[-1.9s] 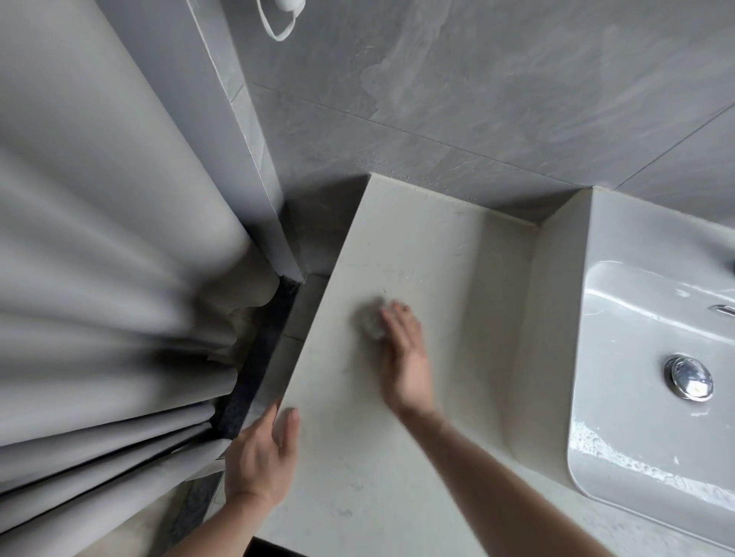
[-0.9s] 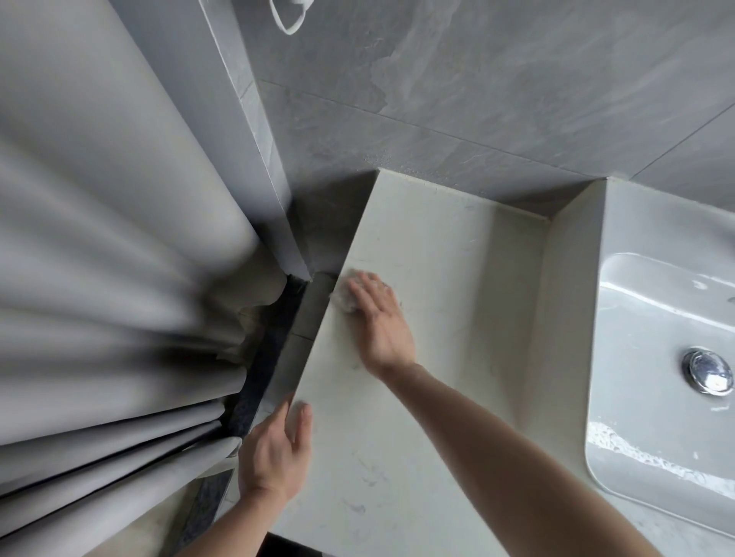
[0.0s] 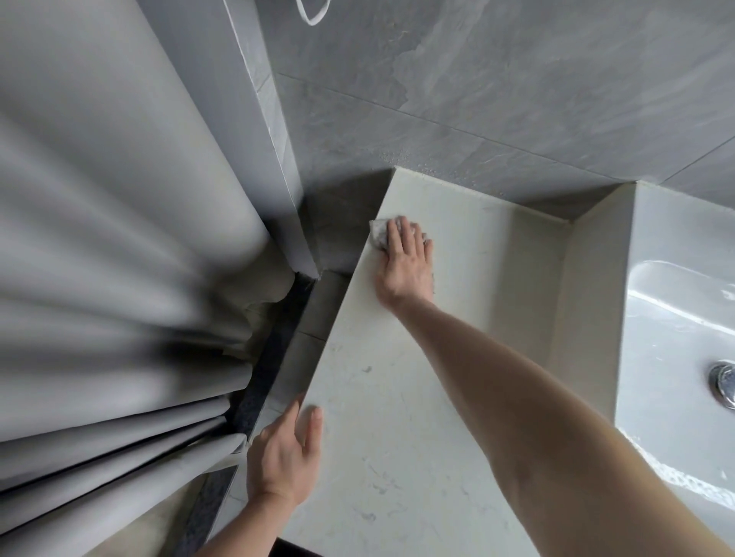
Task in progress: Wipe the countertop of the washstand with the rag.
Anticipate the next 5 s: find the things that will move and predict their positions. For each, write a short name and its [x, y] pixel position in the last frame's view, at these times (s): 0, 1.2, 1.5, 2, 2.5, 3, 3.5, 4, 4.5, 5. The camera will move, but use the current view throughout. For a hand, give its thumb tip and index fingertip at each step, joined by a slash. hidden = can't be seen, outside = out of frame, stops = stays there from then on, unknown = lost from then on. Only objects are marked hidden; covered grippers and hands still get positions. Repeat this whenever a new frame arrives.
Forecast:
small grey rag: [387, 235] [384, 198] [480, 210] [475, 202] [385, 221] [536, 230] [506, 332] [420, 399] [324, 352] [385, 261]
right hand: [390, 256]/[397, 223] [384, 215]/[386, 189] [474, 230]/[486, 206] [451, 221]/[481, 203] [390, 238]/[385, 211] [526, 250]/[548, 229] [490, 355]/[515, 330] [418, 437]/[426, 390] [327, 388]/[328, 339] [384, 287]/[393, 255]

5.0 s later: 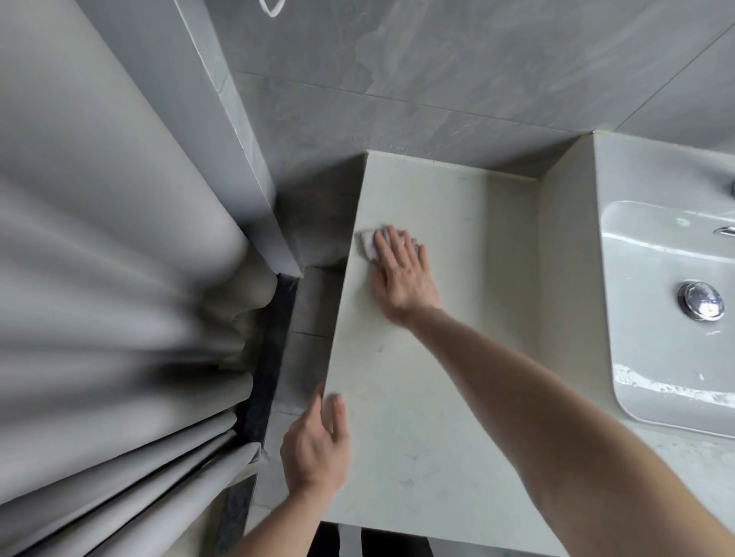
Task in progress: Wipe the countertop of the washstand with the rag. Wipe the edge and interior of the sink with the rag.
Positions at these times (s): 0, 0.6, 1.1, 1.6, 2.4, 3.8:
small grey rag: [376, 245] [505, 280] [391, 401] [502, 425] [615, 452] [599, 205]
left hand: [339, 395]/[325, 386] [339, 394]/[323, 383] [338, 397]/[320, 391] [342, 396]/[319, 396] [459, 489]/[437, 427] [592, 198]/[586, 192]
right hand: [379, 269]/[382, 237] [495, 302]/[515, 277] [393, 432]/[394, 388] [528, 470]/[517, 414] [662, 495]/[621, 435] [701, 403]/[675, 375]

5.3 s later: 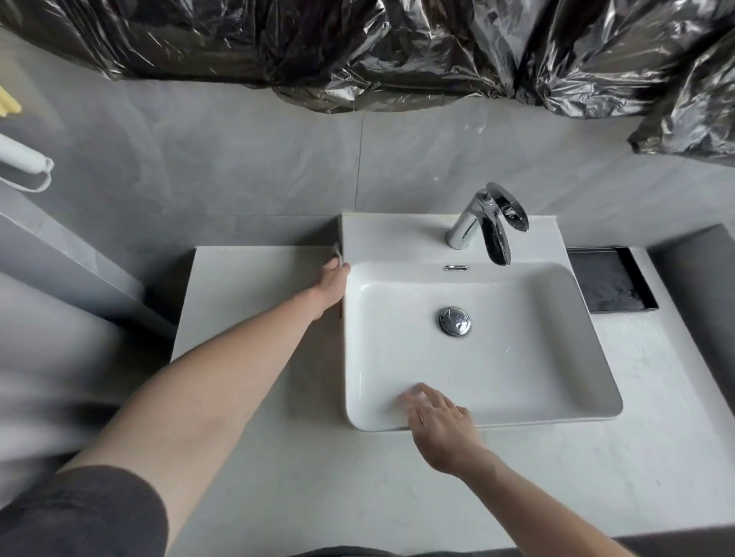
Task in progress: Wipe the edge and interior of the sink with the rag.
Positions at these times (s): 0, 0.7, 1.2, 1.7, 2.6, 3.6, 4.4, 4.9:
small grey rag: [338, 256] [345, 413] [383, 462] [398, 467] [442, 429] [459, 435] [611, 385] [616, 364]
left hand: [347, 273]/[355, 270] [356, 388]/[363, 391] [386, 419]/[399, 447] [386, 451]/[391, 469] [346, 412]/[352, 393] [348, 401]/[355, 373] [345, 401]/[349, 374] [346, 397]/[339, 381]
right hand: [416, 406]/[403, 395] [431, 442]/[424, 416] [396, 488]/[391, 469] [390, 499]/[383, 488] [452, 427]/[467, 413] [466, 422]/[466, 421] [609, 383]/[590, 370] [599, 385]/[594, 354]

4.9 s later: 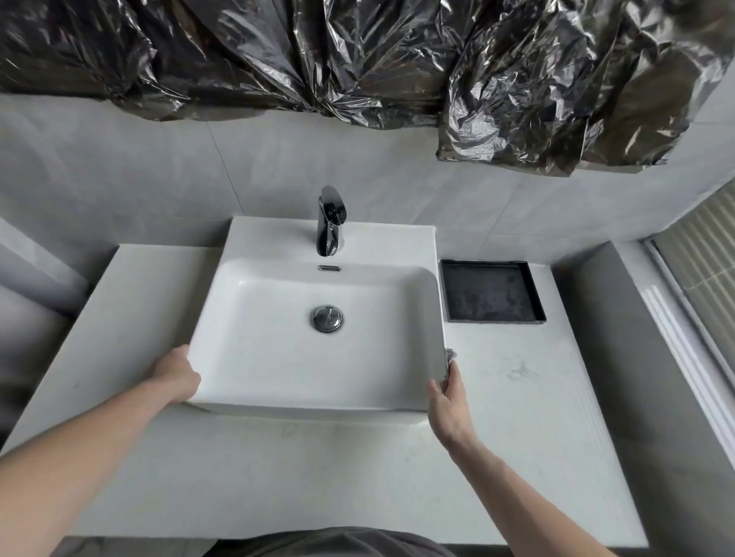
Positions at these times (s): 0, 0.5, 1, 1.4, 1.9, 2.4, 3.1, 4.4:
small grey rag: [449, 362] [438, 271] [430, 242] [361, 240] [387, 229] [359, 256] [254, 232] [318, 281]
right hand: [430, 381]/[432, 352] [429, 303]/[438, 270] [418, 277]/[423, 241] [362, 280]/[350, 243] [375, 258]/[377, 229] [360, 296]/[340, 258] [254, 271]/[248, 234] [323, 298]/[317, 279]

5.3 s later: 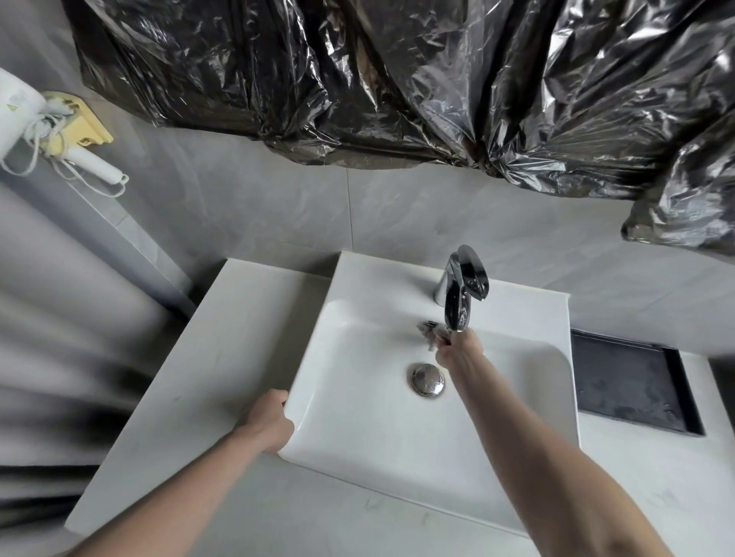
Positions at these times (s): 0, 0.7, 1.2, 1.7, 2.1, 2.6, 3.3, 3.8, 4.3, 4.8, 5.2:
small grey rag: [433, 334] [374, 323] [330, 315] [294, 428] [372, 471] [401, 492] [523, 524] [460, 481] [511, 431] [567, 511] [607, 528]
left hand: [276, 423]/[286, 419] [280, 422]/[288, 421] [276, 425]/[285, 420] [288, 429]/[286, 426] [280, 429]/[292, 420] [282, 425]/[280, 403] [278, 433]/[276, 415] [278, 434]/[276, 414] [276, 433]/[278, 415] [278, 431]/[280, 410] [275, 427]/[272, 411]

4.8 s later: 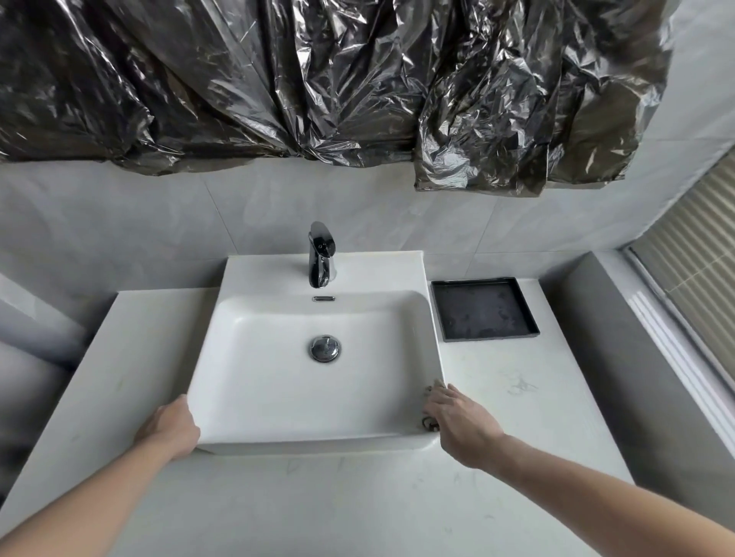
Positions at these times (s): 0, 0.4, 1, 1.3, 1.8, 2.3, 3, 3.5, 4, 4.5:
small grey rag: [432, 405] [459, 406] [436, 307] [435, 304] [433, 306] [425, 269] [448, 375] [445, 359] [440, 406] [363, 425]
left hand: [185, 424]/[187, 408] [182, 423]/[179, 412] [176, 423]/[175, 413] [179, 419]/[175, 409] [178, 420]/[176, 413] [178, 417]/[178, 410] [180, 420]/[172, 407] [182, 419]/[172, 405] [186, 419]/[176, 404] [244, 430]/[255, 402]
right hand: [453, 416]/[426, 413] [453, 437]/[455, 439] [423, 320]/[425, 305] [431, 335]/[426, 303] [421, 318]/[422, 317] [418, 277]/[420, 270] [448, 389]/[441, 405] [441, 378]/[434, 355] [458, 435]/[441, 391] [384, 454]/[351, 429]

